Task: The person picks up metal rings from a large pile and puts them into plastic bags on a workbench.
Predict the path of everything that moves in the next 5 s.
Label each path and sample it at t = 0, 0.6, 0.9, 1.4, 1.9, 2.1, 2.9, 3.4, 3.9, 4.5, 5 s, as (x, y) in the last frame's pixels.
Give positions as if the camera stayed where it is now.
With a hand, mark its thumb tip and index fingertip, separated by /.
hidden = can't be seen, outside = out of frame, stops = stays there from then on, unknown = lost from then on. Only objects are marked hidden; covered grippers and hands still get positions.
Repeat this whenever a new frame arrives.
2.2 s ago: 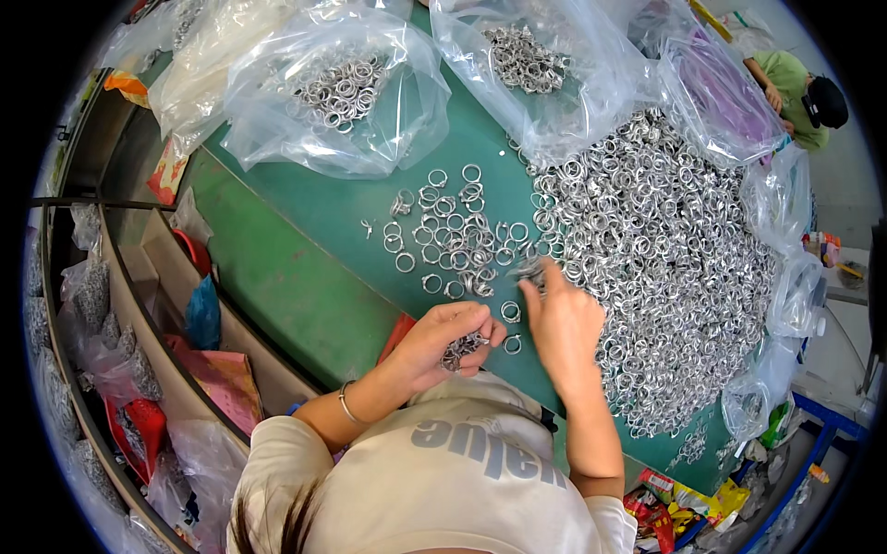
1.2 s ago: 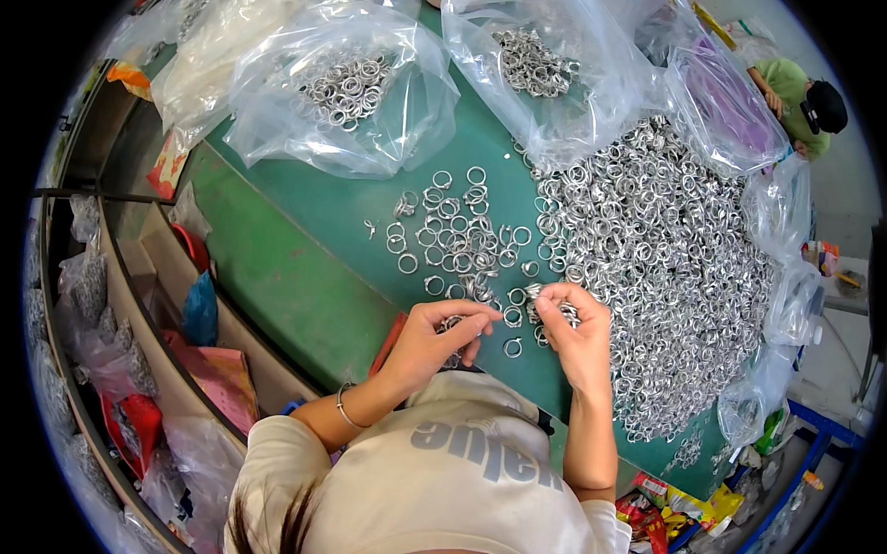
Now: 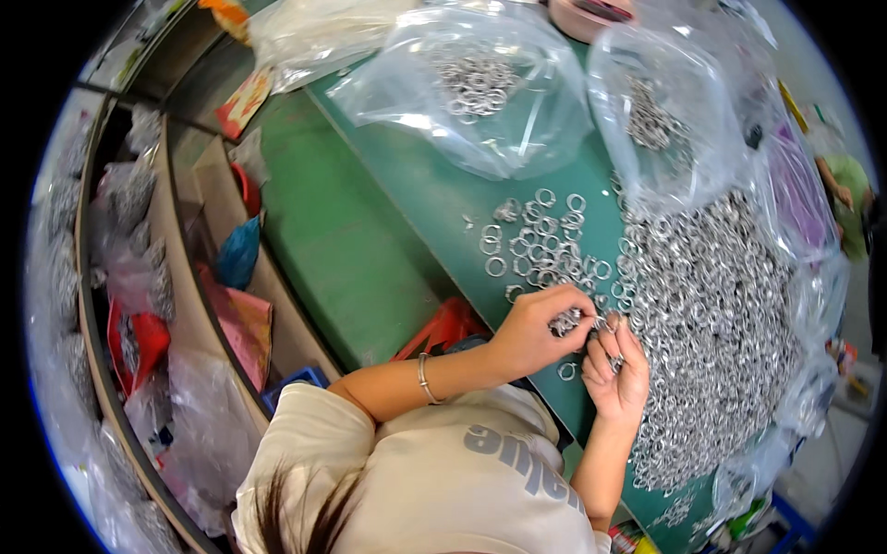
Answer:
handful of small metal ring parts: (564, 323) (561, 320) (550, 320) (557, 328) (568, 337) (574, 344) (575, 340) (577, 352) (578, 352) (576, 343) (576, 336)
small bunch of silver rings: (615, 363) (609, 369) (604, 371) (616, 377) (623, 364) (629, 369) (629, 369) hidden hidden (632, 380) (629, 390)
tangled cluster of silver rings: (603, 323) (600, 327) (595, 326) (606, 336) (601, 327) (613, 332) (614, 341) (614, 339) (615, 348) (612, 360) (617, 362)
left hand: (583, 324)/(587, 311) (586, 321)/(587, 315) (580, 317)/(581, 317) (587, 332)/(588, 325) (591, 313)/(596, 326) (598, 322)/(599, 334) (603, 351)/(609, 333) (592, 347)/(601, 338) (592, 347)/(606, 340) (593, 373)/(610, 357) (601, 362)/(605, 357)
right hand: (625, 320)/(614, 323) (625, 324)/(609, 328) (614, 327)/(601, 334) (626, 328)/(614, 343) (603, 343)/(605, 333) (615, 343)/(613, 337) (619, 345)/(609, 350) (615, 352)/(618, 354) (619, 357)/(618, 363) (613, 360)/(605, 366) (621, 371)/(625, 371)

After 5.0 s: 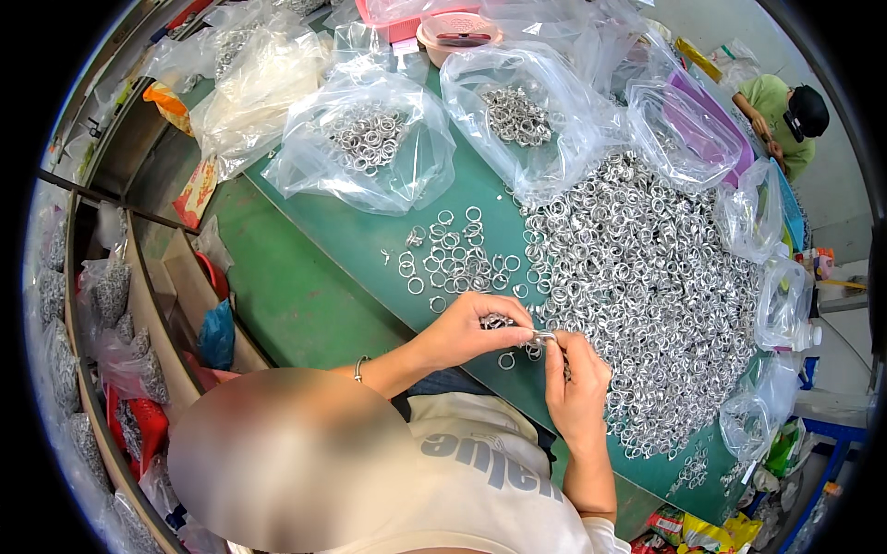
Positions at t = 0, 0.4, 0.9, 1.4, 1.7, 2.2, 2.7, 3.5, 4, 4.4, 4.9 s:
handful of small metal ring parts: (496, 323) (498, 338) (495, 314) (409, 253) (336, 329) hidden hidden hidden (396, 324) (376, 323) (402, 364)
small bunch of silver rings: (565, 358) (562, 365) (562, 357) (561, 350) (498, 326) hidden hidden hidden hidden hidden (404, 339)
tangled cluster of silver rings: (542, 335) (543, 349) (538, 317) hidden hidden hidden hidden hidden hidden hidden hidden
left hand: (526, 339)/(530, 335) (524, 350)/(528, 347) (522, 313)/(525, 311) (430, 238)/(434, 234) (324, 302)/(338, 304) (382, 361)/(389, 364) (408, 359)/(406, 366) (406, 353)/(408, 364) (399, 312)/(397, 313) (380, 314)/(379, 306) (409, 366)/(411, 351)
right hand: (549, 342)/(553, 341) (542, 350)/(547, 345) (553, 320)/(548, 321) (547, 316)/(532, 319) (462, 322)/(460, 336) (333, 284)/(326, 276) (363, 260)/(377, 250) (372, 231)/(384, 228) (370, 236)/(382, 234) (333, 246)/(340, 244) (389, 339)/(395, 341)

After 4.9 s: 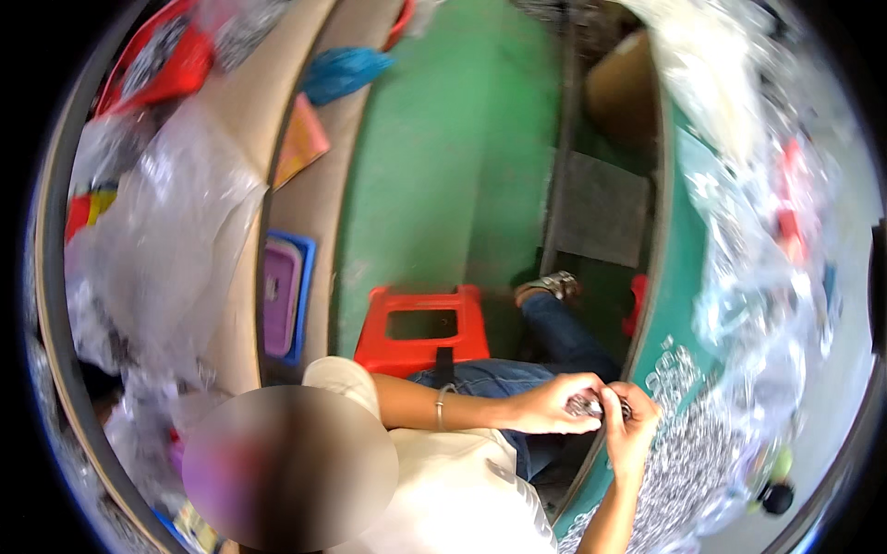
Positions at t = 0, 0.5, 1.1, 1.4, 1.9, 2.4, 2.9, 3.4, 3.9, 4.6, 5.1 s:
handful of small metal ring parts: (583, 404) (598, 467) (579, 471) (589, 439) (597, 427) (602, 426) (600, 428) (602, 430) (597, 421) (597, 430) (613, 401)
small bunch of silver rings: (624, 409) (610, 501) (602, 501) (610, 494) (624, 480) (639, 466) (644, 442) (637, 450) (630, 458) hidden hidden
left hand: (598, 421)/(601, 406) (631, 433)/(626, 473) (602, 465)/(595, 467) (596, 449)/(601, 444) (603, 425)/(612, 424) (605, 428)/(616, 425) (605, 430)/(616, 425) (608, 433)/(618, 426) (602, 423)/(614, 418) (600, 426)/(622, 416) (617, 398)/(646, 381)
right hand: (608, 389)/(607, 393) (632, 485)/(632, 488) (609, 485)/(610, 480) (621, 449)/(631, 447) (627, 442)/(632, 437) (645, 446)/(647, 446) (647, 425)/(647, 427) (651, 418)/(659, 413) (630, 440)/(634, 438) (633, 439)/(639, 435) (646, 436)/(650, 433)

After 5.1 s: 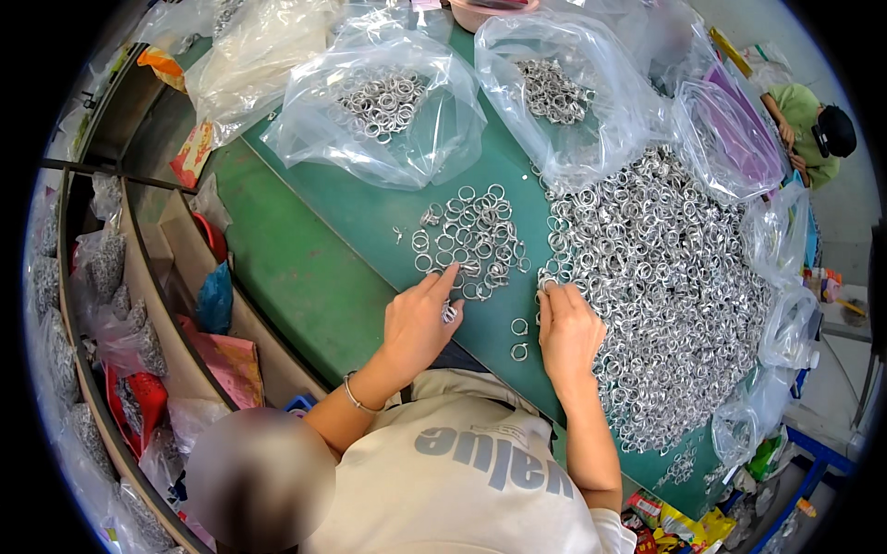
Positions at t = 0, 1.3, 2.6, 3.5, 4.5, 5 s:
handful of small metal ring parts: (449, 314) hidden (476, 319) (479, 294) (427, 238) (444, 297)
small bunch of silver rings: hidden (537, 274) (541, 327) (537, 319) (558, 326) (554, 313)
tangled cluster of silver rings: hidden (520, 253) (522, 310) (519, 295) hidden hidden
right hand: (541, 297)/(541, 290) (518, 266)/(523, 258) (514, 322)/(516, 316) (509, 312)/(518, 288) (529, 315)/(531, 300) (527, 284)/(535, 276)

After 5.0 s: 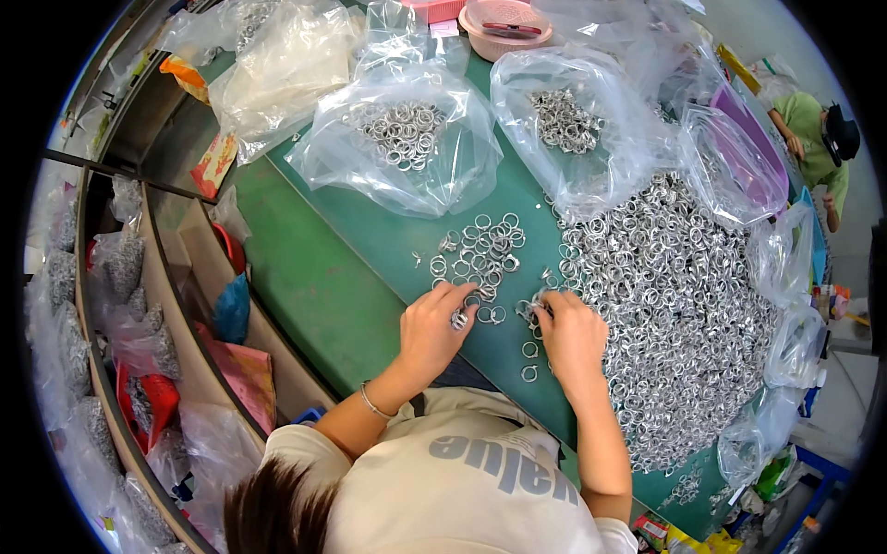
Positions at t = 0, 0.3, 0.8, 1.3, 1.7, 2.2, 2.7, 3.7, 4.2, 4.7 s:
handful of small metal ring parts: (459, 319) (470, 317) (460, 312) (468, 324) (464, 333) (470, 332) (472, 330) (469, 345) (457, 324) (432, 291)
small bunch of silver rings: (564, 337) (562, 329) (558, 317) (540, 335) (542, 344) (546, 355) (541, 354) (543, 364) (546, 350) (553, 334)
tangled cluster of silver rings: hidden hidden (503, 308) (510, 319) (514, 324) (513, 324) (512, 329) (512, 346) (493, 316) hidden
left hand: (472, 308)/(475, 287) (478, 306)/(479, 296) (486, 310)/(486, 307) (494, 320)/(495, 313) (493, 326)/(502, 314) (502, 335)/(501, 318) (500, 334)/(500, 327) (497, 345)/(504, 332) (477, 317)/(479, 310) (451, 278)/(445, 272)
right hand: (538, 308)/(547, 300) (516, 284)/(527, 264) (534, 311)/(542, 292) (511, 333)/(508, 310) (513, 339)/(511, 314) (524, 337)/(522, 314) (508, 353)/(516, 322) (513, 357)/(514, 350) (520, 340)/(521, 333) (511, 304)/(515, 290)

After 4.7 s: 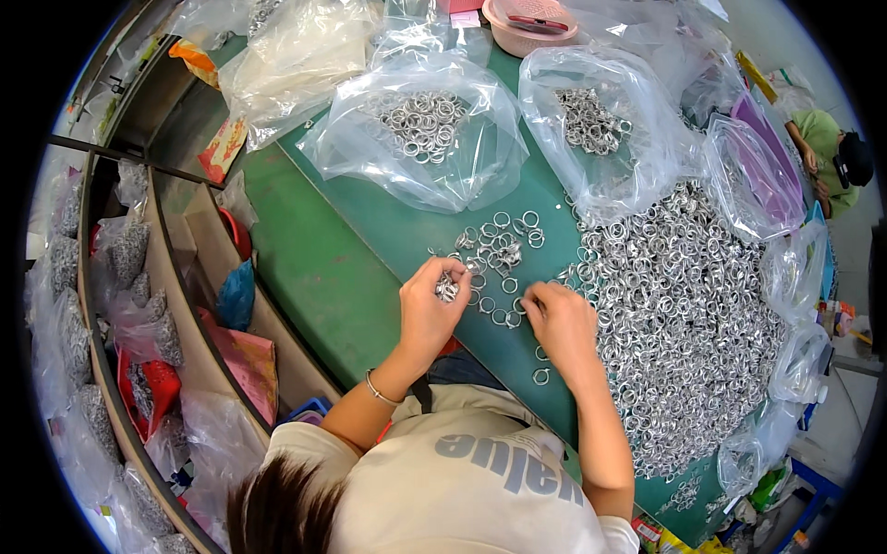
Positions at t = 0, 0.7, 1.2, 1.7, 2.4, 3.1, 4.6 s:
handful of small metal ring parts: (446, 288) (456, 281) (469, 293) (515, 339) (510, 348) (501, 350) (514, 357)
small bunch of silver rings: (567, 338) (577, 316) (580, 337) (582, 361) (576, 367) (579, 375) (584, 364)
tangled cluster of silver rings: hidden (553, 296) (562, 303) (557, 326) (553, 327) (544, 328) (557, 347)
left hand: (467, 276)/(460, 269) (474, 273)/(468, 264) (486, 281)/(484, 270) (540, 340)/(544, 324) (532, 338)/(537, 323) (524, 315)/(534, 327) (543, 362)/(555, 331)
right hand: (525, 304)/(531, 290) (552, 312)/(565, 302) (580, 302)/(571, 311) (577, 322)/(565, 330) (556, 346)/(562, 340) (559, 347)/(562, 341) (563, 344)/(558, 350)

